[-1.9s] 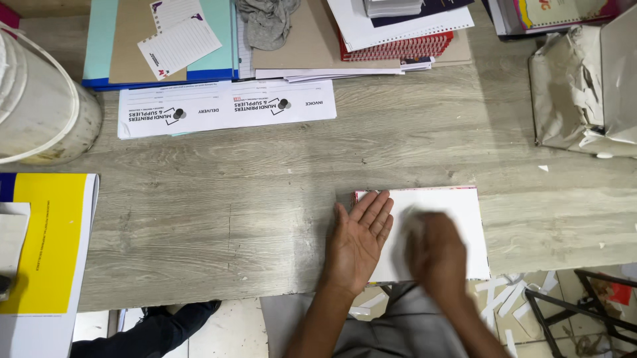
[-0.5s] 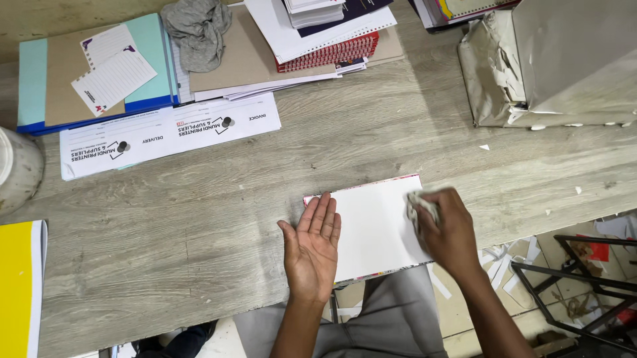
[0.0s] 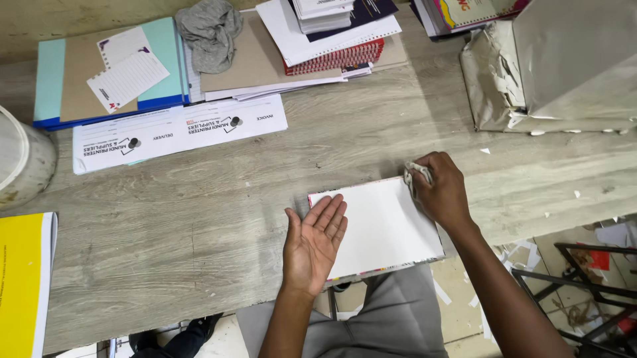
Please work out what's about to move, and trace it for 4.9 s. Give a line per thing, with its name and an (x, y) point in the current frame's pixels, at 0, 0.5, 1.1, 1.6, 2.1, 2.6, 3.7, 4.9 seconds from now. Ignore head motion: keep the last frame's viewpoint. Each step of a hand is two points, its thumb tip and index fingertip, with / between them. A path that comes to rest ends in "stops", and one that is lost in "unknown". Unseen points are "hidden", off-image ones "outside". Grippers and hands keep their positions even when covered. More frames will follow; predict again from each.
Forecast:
crumpled pale grey-green rag: (416, 179) (341, 278) (481, 222) (327, 201) (313, 213) (458, 172) (467, 194) (467, 194)
floral cover board with white lining: (375, 229) (376, 226) (379, 222) (380, 227) (378, 226) (378, 228) (374, 228) (372, 129)
left hand: (286, 211)/(330, 198) (288, 214)/(330, 198) (400, 265)/(394, 227) (403, 253)/(400, 230) (398, 259)/(394, 229) (351, 251)/(372, 224) (331, 265)/(312, 230) (319, 137)/(308, 125)
right hand: (416, 177)/(420, 172) (346, 288)/(341, 275) (483, 226)/(486, 213) (329, 218)/(311, 214) (314, 223)/(298, 215) (446, 164)/(441, 163) (426, 246)/(429, 222) (421, 139)/(431, 124)

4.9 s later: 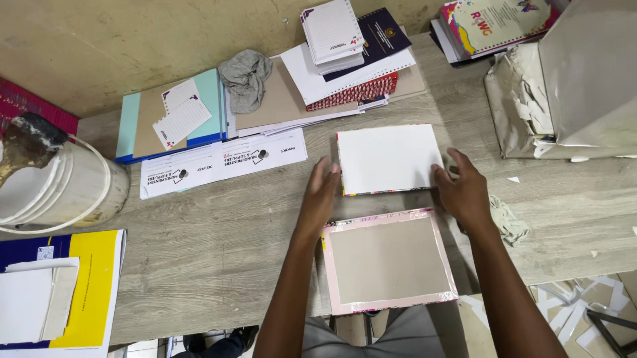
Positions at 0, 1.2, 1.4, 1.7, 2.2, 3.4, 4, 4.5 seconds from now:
pink floral cover board: (389, 261) (384, 287) (384, 288) (387, 291) (387, 291) (390, 285) (390, 307) (394, 316)
white lining paper sheet: hidden (232, 237) (237, 231) (248, 249) outside (390, 291) (390, 313) (394, 323)
left hand: (330, 172)/(324, 158) (256, 244)/(255, 242) (244, 209)/(241, 200) (247, 225)/(249, 227) (337, 344)/(340, 338) (345, 266)/(325, 239) (324, 276)/(318, 268) (323, 291)/(316, 279)
right hand: (437, 170)/(449, 154) (472, 272)/(456, 272) (471, 281)/(457, 279) (472, 291)/(464, 285) (354, 351)/(349, 344) (440, 261)/(447, 255) (459, 274)/(457, 282) (471, 278)/(472, 298)

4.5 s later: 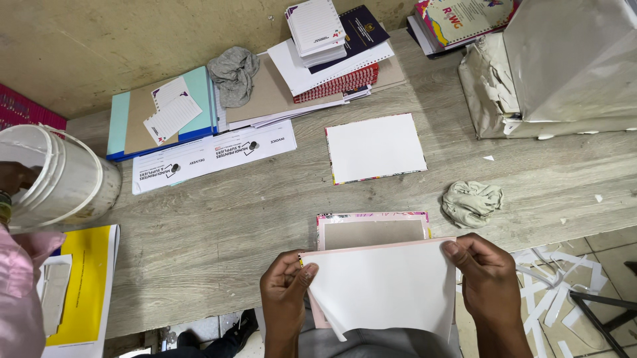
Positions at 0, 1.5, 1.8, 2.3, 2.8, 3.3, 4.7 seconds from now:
crumpled pale grey-green rag: (472, 204) (472, 204) (472, 204) (472, 204) (472, 204) (472, 204) (415, 202)
pink floral cover board: (380, 281) (387, 282) (360, 239) (374, 234) (369, 231) (371, 234) (376, 243)
white lining paper sheet: (380, 288) (389, 287) (361, 241) (375, 235) (370, 232) (372, 235) (376, 243)
left hand: (314, 268)/(307, 257) (325, 270)/(331, 265) (312, 260)/(311, 248) (326, 274)/(331, 266) (318, 272)/(320, 291) (317, 272)/(323, 291) (368, 232)/(380, 221)
right hand: (448, 242)/(450, 262) (451, 242)/(452, 246) (429, 257)/(430, 279) (449, 263)/(437, 289) (429, 265)/(435, 280) (430, 268)/(438, 284) (406, 206)/(418, 203)

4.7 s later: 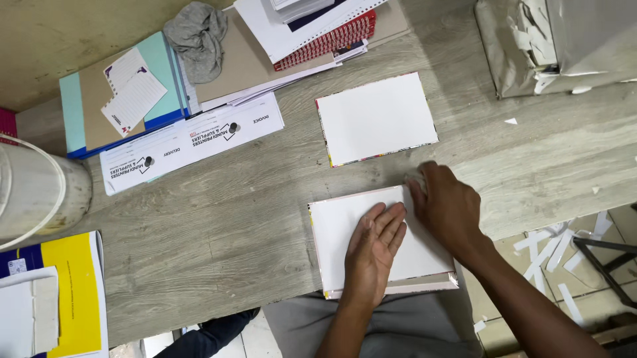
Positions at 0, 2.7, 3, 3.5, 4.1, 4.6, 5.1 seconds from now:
crumpled pale grey-green rag: (422, 181) (432, 252) (339, 295) (365, 288) (328, 226) (427, 241) (440, 296)
pink floral cover board: (381, 239) (353, 246) (356, 243) (351, 242) (368, 237) (366, 239) (372, 239)
white lining paper sheet: (381, 239) (353, 247) (356, 244) (351, 242) (368, 237) (366, 239) (372, 239)
left hand: (370, 225)/(384, 209) (346, 280)/(361, 236) (279, 240)/(314, 213) (295, 245)/(316, 216) (372, 295)/(387, 294) (370, 286)/(390, 286) (376, 287)/(389, 290)
right hand: (413, 187)/(426, 183) (432, 251)/(446, 226) (342, 306)/(343, 295) (369, 293)/(373, 283) (331, 228)/(334, 218) (417, 236)/(431, 238) (431, 298)/(436, 291)

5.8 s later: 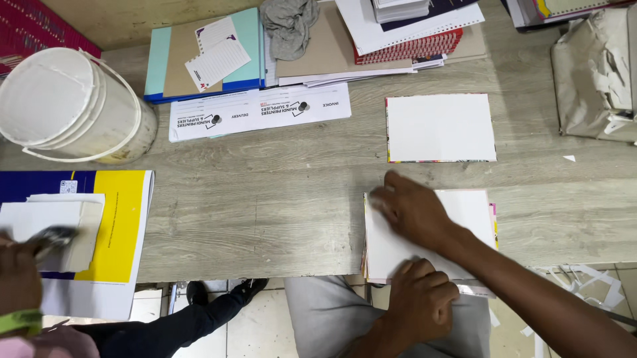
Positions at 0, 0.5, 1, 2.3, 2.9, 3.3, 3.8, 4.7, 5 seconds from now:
crumpled pale grey-green rag: (380, 202) (377, 278) (426, 194) (375, 280) (402, 249) (547, 225) (533, 221) (550, 217) (550, 217)
pink floral cover board: (429, 235) (431, 235) (428, 235) (435, 236) (437, 240) (440, 243) (437, 240) (432, 227) (466, 135)
white lining paper sheet: (429, 235) (430, 235) (428, 235) (435, 236) (437, 240) (441, 243) (437, 240) (432, 228) (464, 138)
left hand: (440, 298)/(451, 301) (438, 307)/(461, 287) (435, 300)/(453, 298) (337, 198)/(370, 196) (348, 211)/(370, 202) (359, 217)/(373, 203) (353, 218)/(367, 204) (370, 197)/(364, 169) (419, 117)/(379, 85)
right hand: (379, 213)/(377, 209) (371, 284)/(371, 284) (420, 202)/(429, 173) (369, 280)/(367, 276) (404, 247)/(398, 236) (521, 221)/(529, 208) (529, 222)/(524, 207) (496, 201)/(495, 192) (531, 135)/(536, 118)

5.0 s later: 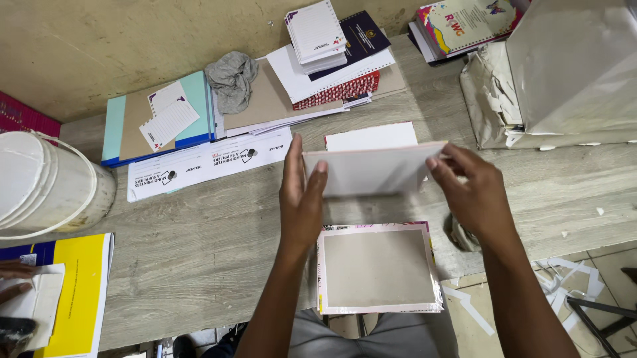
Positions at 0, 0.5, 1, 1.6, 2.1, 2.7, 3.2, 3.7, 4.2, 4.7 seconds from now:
floral cover board with white lining: (371, 139) (371, 139) (386, 184) (386, 176) (381, 185) hidden hidden hidden hidden hidden
pink floral cover board: (374, 170) (374, 155) (388, 149) (389, 164) (383, 175) (370, 158) stops
left hand: (322, 164)/(296, 137) (330, 159)/(315, 152) (342, 163)/(349, 146) (334, 178)/(347, 160) (326, 186)/(337, 174) (327, 154)/(315, 138) (292, 141)/(308, 146) (255, 223)/(271, 224) (335, 273)/(313, 247) (340, 283)/(312, 252)
right hand: (431, 162)/(436, 146) (423, 157)/(425, 153) (422, 160)/(427, 141) (436, 174)/(432, 162) (432, 180)/(428, 175) (408, 152)/(414, 144) (369, 199)/(362, 187) (342, 330)/(344, 335) (444, 290)/(447, 272) (416, 283)/(420, 273)

